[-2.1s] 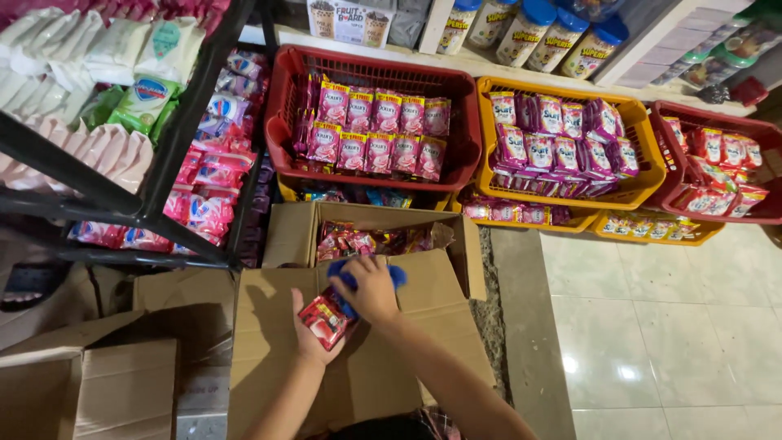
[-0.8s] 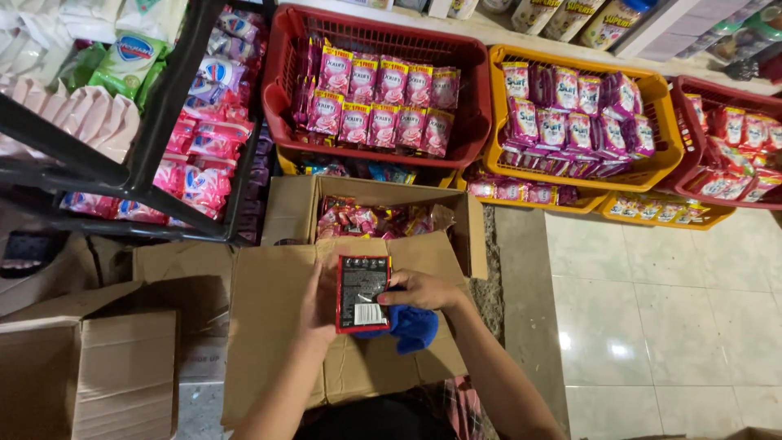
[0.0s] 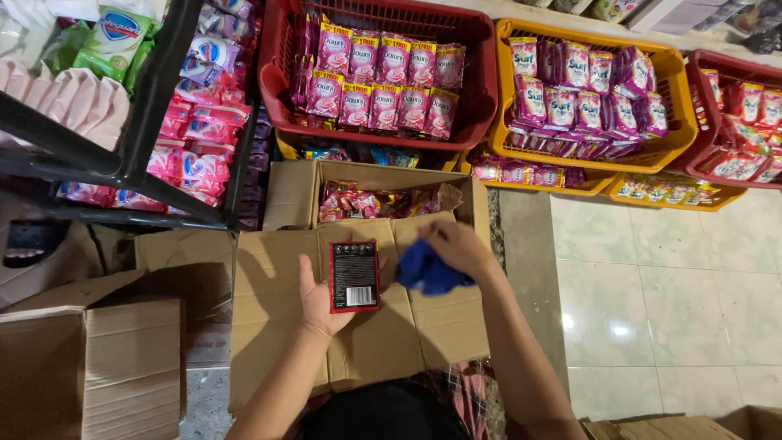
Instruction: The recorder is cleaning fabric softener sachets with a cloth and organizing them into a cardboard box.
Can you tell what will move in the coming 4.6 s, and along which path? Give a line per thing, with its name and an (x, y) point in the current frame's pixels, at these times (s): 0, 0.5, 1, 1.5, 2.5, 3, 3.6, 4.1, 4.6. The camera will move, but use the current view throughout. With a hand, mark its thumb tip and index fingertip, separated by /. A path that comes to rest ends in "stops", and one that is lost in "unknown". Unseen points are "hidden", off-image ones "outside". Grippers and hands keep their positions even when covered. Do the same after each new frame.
blue cleaning cloth: (430, 268) (348, 249) (349, 243) (322, 262) (345, 236) (395, 246) (397, 296) (385, 274) (376, 256)
red fabric softener sachet pack: (354, 276) (357, 294) (356, 293) (348, 308) (344, 282) (339, 267) (337, 260) (345, 246) (352, 208)
left hand: (298, 249)/(360, 245) (302, 263)/(355, 255) (299, 261)/(350, 253) (295, 260)/(340, 250) (294, 259)/(341, 250) (295, 247)/(347, 240) (318, 252)/(345, 241) (350, 264)/(341, 225) (359, 233)/(343, 178)
right hand: (429, 237)/(428, 240) (338, 264)/(341, 245) (335, 258)/(336, 236) (324, 292)/(313, 273) (364, 260)/(361, 242) (411, 257)/(413, 235) (414, 332)/(397, 299) unknown

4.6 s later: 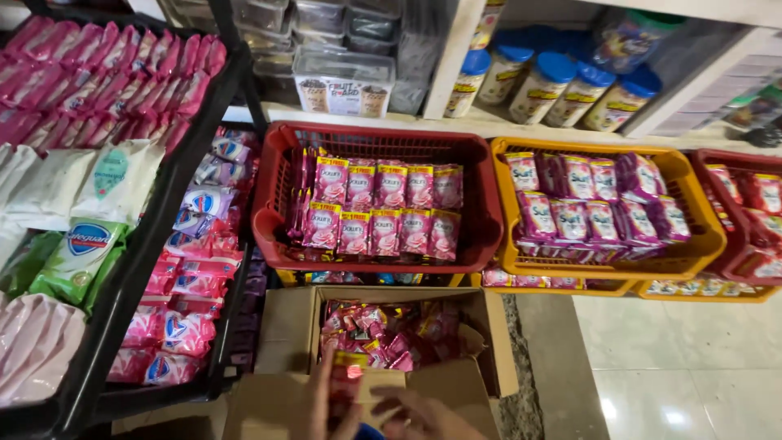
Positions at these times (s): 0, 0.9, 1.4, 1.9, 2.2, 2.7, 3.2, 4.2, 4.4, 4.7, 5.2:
red fabric softener sachet pack: (345, 381) (317, 278) (312, 276) (314, 272) (316, 273) (318, 278) (316, 283) (316, 283) (316, 283) (316, 283) hidden
red fabric softener sachet pack: hidden hidden hidden hidden hidden hidden hidden hidden (354, 327) (352, 326) (341, 351)
left hand: (354, 411)/(332, 347) (306, 280)/(306, 247) (290, 276)/(297, 274) (290, 276)/(299, 269) (292, 283)/(300, 269) (311, 278)/(314, 262) (362, 335)/(351, 325) (357, 320)/(351, 328) (358, 335)/(340, 319) (344, 327)/(332, 324) (331, 353)/(324, 331)
right hand: (388, 428)/(375, 398) (324, 264)/(312, 258) (318, 266)/(314, 254) (323, 263)/(324, 260) (328, 261)/(328, 263) (332, 265)/(331, 261) (373, 349)/(386, 352) (372, 323)/(370, 318) (375, 301)/(370, 305) (368, 322)/(364, 324) (369, 366)/(360, 352)

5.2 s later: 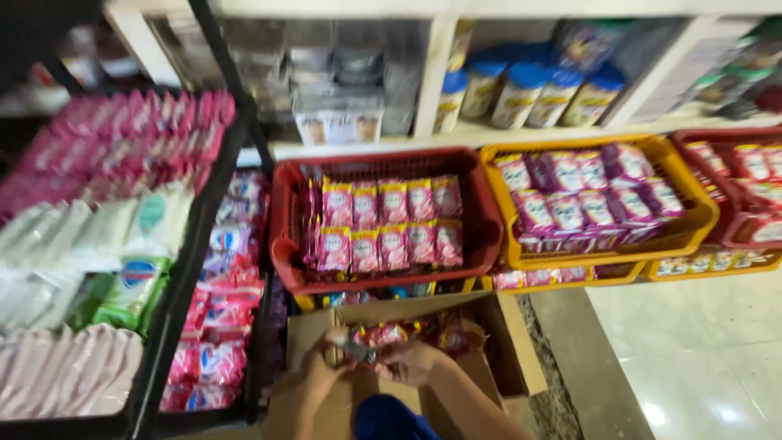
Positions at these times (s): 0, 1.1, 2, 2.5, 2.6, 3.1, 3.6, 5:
blue cleaning cloth: (391, 419) (391, 419) outside outside outside outside outside outside
red fabric softener sachet pack: (357, 352) (332, 380) (331, 414) outside (352, 435) (362, 401) outside outside
flattened cardboard sheet: (385, 403) outside outside stops
left hand: (349, 356)/(340, 338) (338, 406)/(336, 394) (333, 421)/(347, 413) (338, 434)/(362, 418) (333, 436)/(358, 419) (345, 434)/(349, 436) (332, 432)/(353, 420) (319, 439)/(354, 414)
right hand: (382, 361)/(374, 351) (465, 394)/(480, 359) outside/(373, 431) (346, 431)/(356, 414) (361, 412)/(367, 397) outside/(355, 433) outside/(354, 430) (377, 418)/(375, 405)

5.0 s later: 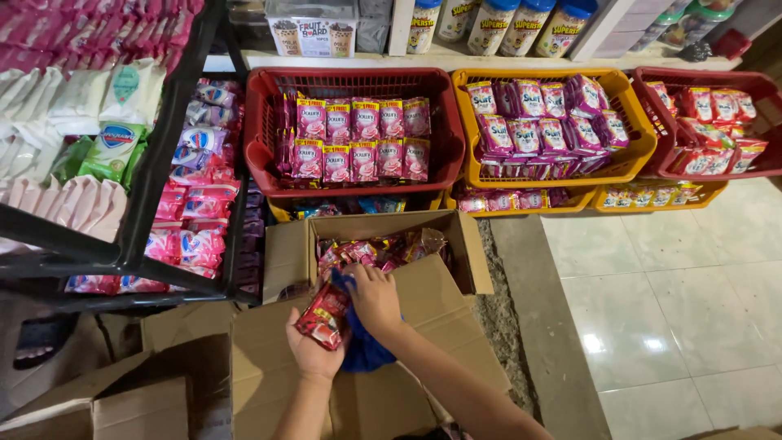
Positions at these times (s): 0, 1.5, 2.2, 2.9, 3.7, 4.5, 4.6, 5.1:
blue cleaning cloth: (363, 340) (373, 315) (377, 319) (379, 312) (391, 306) stops
red fabric softener sachet pack: (325, 314) (317, 300) (320, 317) (319, 303) (319, 310) (332, 290) (318, 312) (312, 307)
left hand: (295, 308)/(327, 290) (278, 307)/(313, 293) (282, 309)/(329, 294) (277, 309)/(317, 296) (283, 307)/(318, 293) (286, 308)/(313, 293) (296, 298)/(321, 290) (284, 308)/(319, 294)
right hand: (346, 289)/(345, 278) (308, 311)/(312, 306) (323, 287)/(324, 281) (316, 324)/(314, 316) (334, 315)/(327, 289) (309, 331)/(303, 299) (314, 306)/(311, 276) (314, 321)/(311, 286)

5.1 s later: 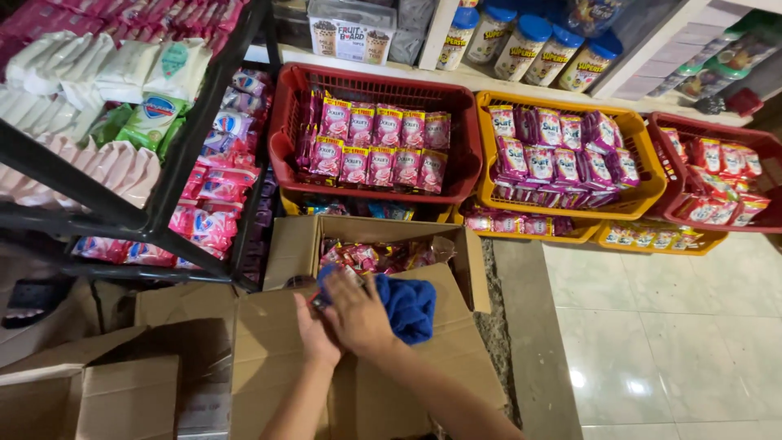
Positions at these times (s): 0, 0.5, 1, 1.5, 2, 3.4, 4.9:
blue cleaning cloth: (401, 306) (406, 303) (401, 327) (416, 332) stops
red fabric softener sachet pack: (323, 301) (332, 309) (326, 295) (364, 267) (380, 169) (370, 170) (363, 170)
left hand: (296, 298)/(330, 289) (308, 294)/(335, 294) (317, 312)/(319, 291) (356, 271)/(367, 261) (353, 197)/(357, 184) (350, 176)/(364, 161) (346, 174)/(347, 179)
right hand: (327, 314)/(327, 279) (334, 296)/(338, 265) (364, 377)/(362, 367) (380, 266)/(368, 234) (398, 168)/(394, 166) (379, 182)/(373, 177) (374, 177)/(372, 181)

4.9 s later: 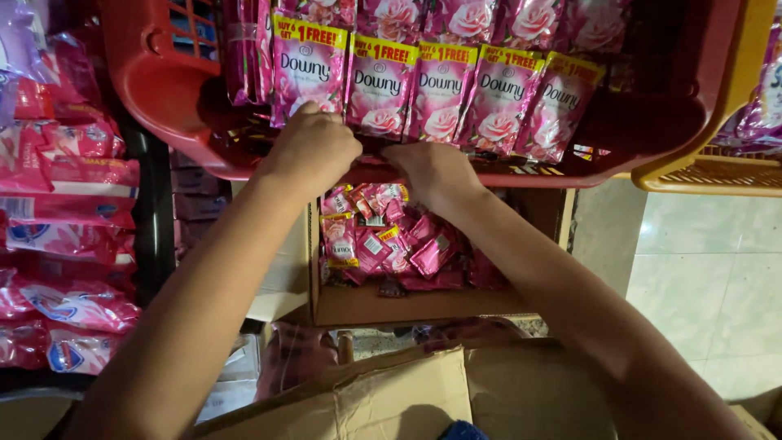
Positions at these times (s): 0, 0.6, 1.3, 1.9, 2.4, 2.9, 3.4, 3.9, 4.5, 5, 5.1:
blue cleaning cloth: (462, 433) (462, 433) (462, 433) (462, 433) (462, 433) (462, 433) (462, 433) outside outside outside outside
red fabric softener sachet pack: (371, 159) (382, 159) (393, 141) (393, 141) hidden hidden hidden hidden hidden hidden hidden
red fabric softener sachet pack: hidden hidden (352, 243) (367, 245) (347, 362) (329, 393) outside outside outside outside outside
flattened cardboard sheet: (422, 397) (422, 397) (422, 397) (422, 397) (422, 397) outside outside outside stops
left hand: (339, 154)/(342, 161) (369, 162)/(359, 155) (361, 247)/(347, 239) (369, 244)/(342, 212) (340, 336)/(355, 316) (311, 413)/(320, 398) outside outside outside outside outside
right hand: (395, 172)/(391, 171) (416, 175)/(404, 170) (353, 241)/(356, 229) (355, 244)/(356, 236) (338, 423)/(332, 385) outside outside/(564, 420) outside outside outside outside

